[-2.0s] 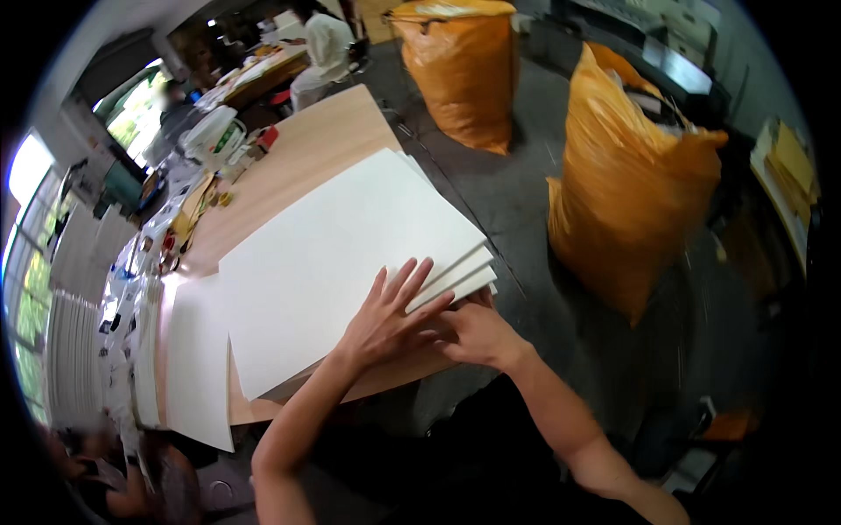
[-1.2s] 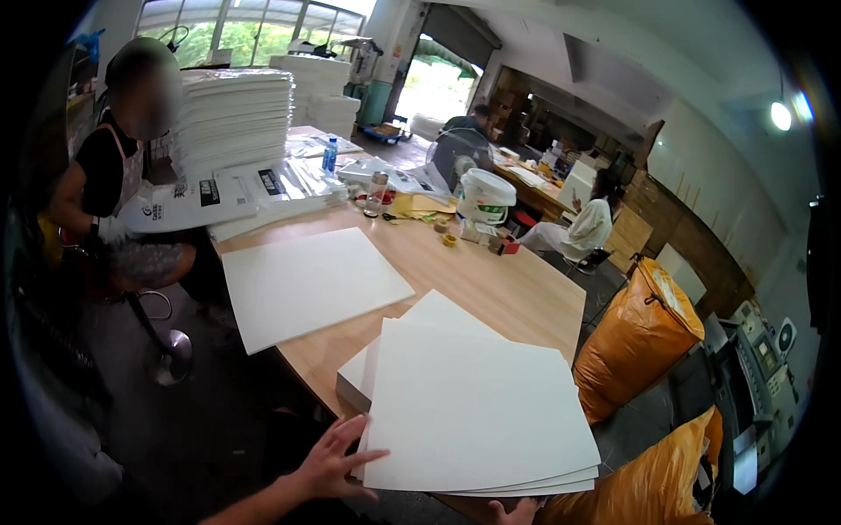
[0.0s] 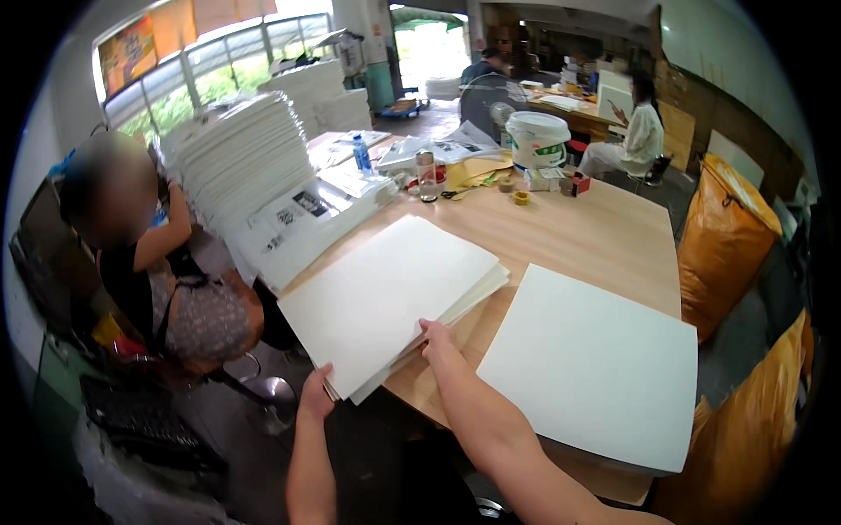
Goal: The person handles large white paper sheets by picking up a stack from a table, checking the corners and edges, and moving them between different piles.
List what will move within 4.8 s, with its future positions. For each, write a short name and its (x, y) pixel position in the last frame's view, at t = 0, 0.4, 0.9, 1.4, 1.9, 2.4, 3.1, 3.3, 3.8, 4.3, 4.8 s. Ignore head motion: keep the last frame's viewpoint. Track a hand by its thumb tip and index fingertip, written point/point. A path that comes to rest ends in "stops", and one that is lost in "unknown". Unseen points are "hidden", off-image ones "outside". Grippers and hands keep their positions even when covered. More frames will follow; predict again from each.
batch of large white paper sheets: (594, 361) (594, 361) (613, 374) (622, 373) (621, 373) (620, 373) (620, 373) (617, 373) (624, 374) (615, 372) (602, 366)
left hand: (326, 361)/(335, 355) (298, 368)/(298, 361) (632, 433)/(644, 434) (637, 451)/(653, 429) (639, 441)/(657, 418) (629, 456)/(651, 430) (630, 450)/(654, 431) (641, 437)/(660, 423) (630, 453)/(655, 428) (632, 452)/(665, 432) (642, 436)/(665, 428)
right hand: (414, 313)/(426, 312) (425, 458)/(416, 453) (673, 463)/(668, 478) (694, 425)/(682, 443) (706, 423)/(688, 443) (702, 420)/(690, 439) (704, 420)/(689, 440) (692, 419)/(682, 436) (698, 448)/(691, 463) (629, 472)/(636, 450) (685, 445)/(680, 464)

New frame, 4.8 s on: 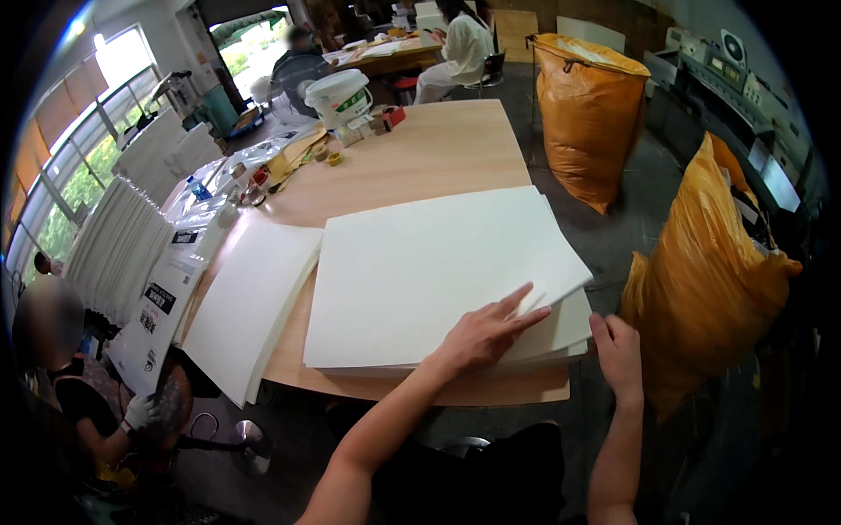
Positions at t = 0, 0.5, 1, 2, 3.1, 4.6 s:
batch of large white paper sheets: (436, 276) (459, 269) stops
left hand: (520, 329)/(543, 312) (530, 365)/(536, 325) (524, 354)/(540, 325) (515, 329)/(532, 316) (520, 350)/(536, 325) (531, 355)/(542, 324)
right hand: (589, 320)/(597, 342) (587, 296)/(582, 322) (584, 294)/(580, 321) (571, 301)/(571, 329) (597, 337)/(592, 347) (583, 299)/(580, 325)

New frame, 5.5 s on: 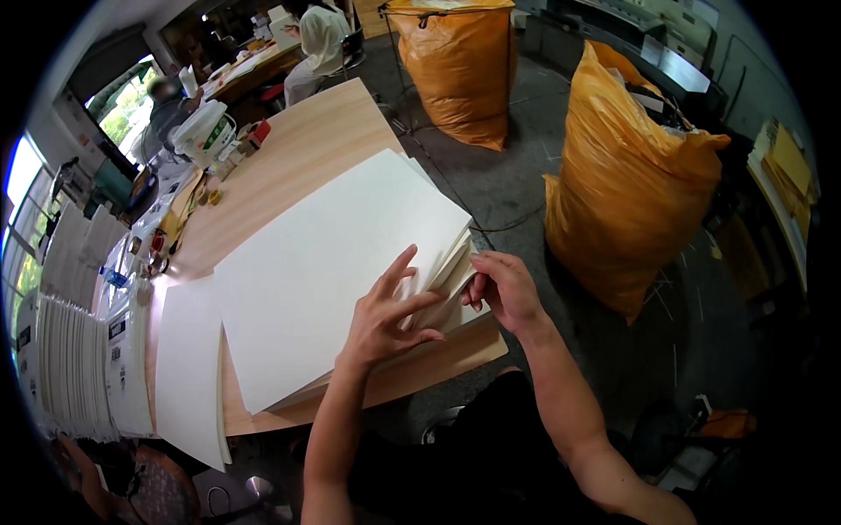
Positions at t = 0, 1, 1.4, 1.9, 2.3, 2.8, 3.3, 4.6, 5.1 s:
batch of large white paper sheets: (335, 266) (333, 266) (334, 268) (332, 269) (340, 266) (328, 291) (322, 307) (188, 369) (188, 369)
batch of large white paper sheets: hidden hidden hidden hidden hidden hidden hidden (299, 300) (346, 274)
left hand: (437, 323)/(442, 298) (431, 320)/(443, 296) (428, 313)/(442, 293) (435, 323)/(442, 295) (416, 333)/(430, 295) (313, 411)/(304, 402) (316, 403)/(318, 381) (217, 466)/(214, 463) (399, 319)/(407, 309)
right hand: (476, 255)/(478, 282) (477, 255)/(481, 284) (472, 265)/(480, 294) (491, 281)/(493, 294) (442, 342)/(433, 316) (447, 345)/(461, 310) (477, 276)/(479, 266) (315, 465)/(316, 463) (506, 288)/(523, 300)

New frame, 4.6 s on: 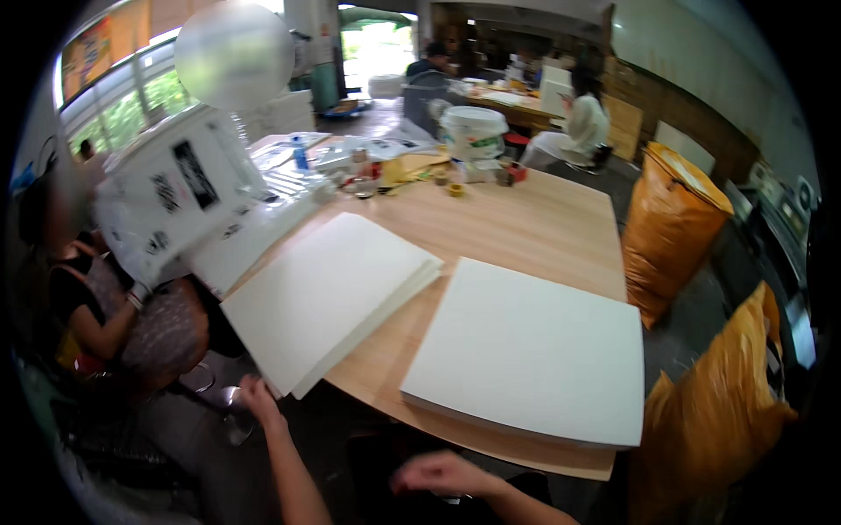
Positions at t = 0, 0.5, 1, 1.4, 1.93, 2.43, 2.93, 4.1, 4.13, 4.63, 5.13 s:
batch of large white paper sheets: (532, 348) (537, 349) (555, 355) (554, 353) (552, 353) (553, 352) (553, 351) (550, 349) (549, 350) (542, 346) (551, 346)
left hand: (268, 378)/(265, 372) (582, 414)/(594, 410) (591, 432)/(604, 411) (593, 423)/(606, 398) (586, 432)/(603, 411) (587, 434)/(611, 412) (591, 430)/(610, 415) (593, 423)/(602, 406) (592, 424)/(600, 407) (593, 409)/(605, 412) (599, 429)/(608, 414)
right hand: (416, 471)/(408, 467) (637, 439)/(635, 454) (643, 401)/(639, 418) (650, 400)/(645, 418) (655, 397)/(646, 418) (652, 394)/(645, 413) (653, 394)/(648, 416) (632, 439)/(631, 446) (634, 440)/(633, 451) (636, 430)/(635, 445) (649, 407)/(644, 427)

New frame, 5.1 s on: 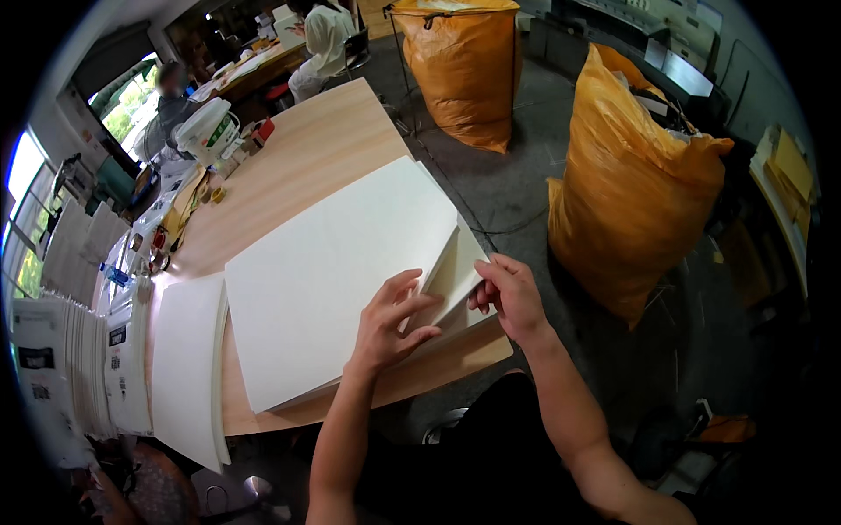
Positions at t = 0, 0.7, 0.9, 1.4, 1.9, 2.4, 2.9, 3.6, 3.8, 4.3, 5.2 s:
batch of large white paper sheets: (339, 273) (341, 275) (341, 274) (340, 273) (340, 273) (341, 274) (346, 274) (363, 277) (369, 300) (342, 318) (190, 372)
left hand: (439, 322)/(436, 300) (433, 324)/(437, 297) (414, 309)/(429, 284) (433, 321)/(435, 299) (437, 332)/(437, 302) (436, 329)/(439, 303) (439, 327)/(443, 297) (273, 408)/(274, 398) (310, 444)/(297, 435) (328, 419)/(311, 392) (214, 438)/(218, 429)
right hand: (479, 261)/(492, 286) (498, 255)/(499, 286) (467, 265)/(480, 291) (479, 260)/(486, 288) (473, 259)/(481, 286) (473, 255)/(478, 282) (459, 332)/(459, 312) (443, 354)/(454, 330) (447, 351)/(442, 321) (475, 320)/(475, 286) (221, 336)/(231, 338)

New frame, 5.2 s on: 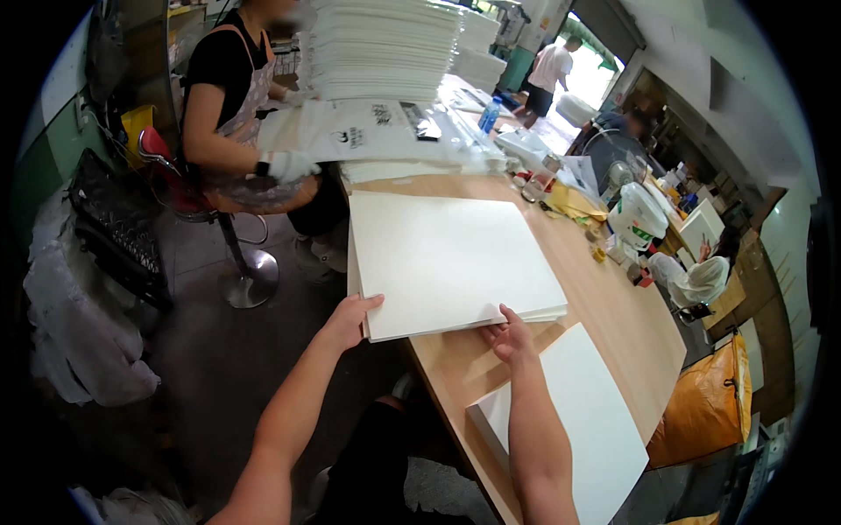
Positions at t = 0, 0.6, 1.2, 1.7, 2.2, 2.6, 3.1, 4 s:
batch of large white paper sheets: (585, 427) (585, 427) (591, 460) (592, 454) (587, 446) (592, 450) (593, 451) (587, 446)
left hand: (383, 296)/(389, 296) (377, 360)/(383, 350) (564, 507)/(574, 509) outside/(581, 512) (579, 502)/(595, 498) (553, 521)/(581, 511) stops
right hand: (502, 305)/(493, 309) outside outside outside (607, 520)/outside outside (621, 524)/outside outside

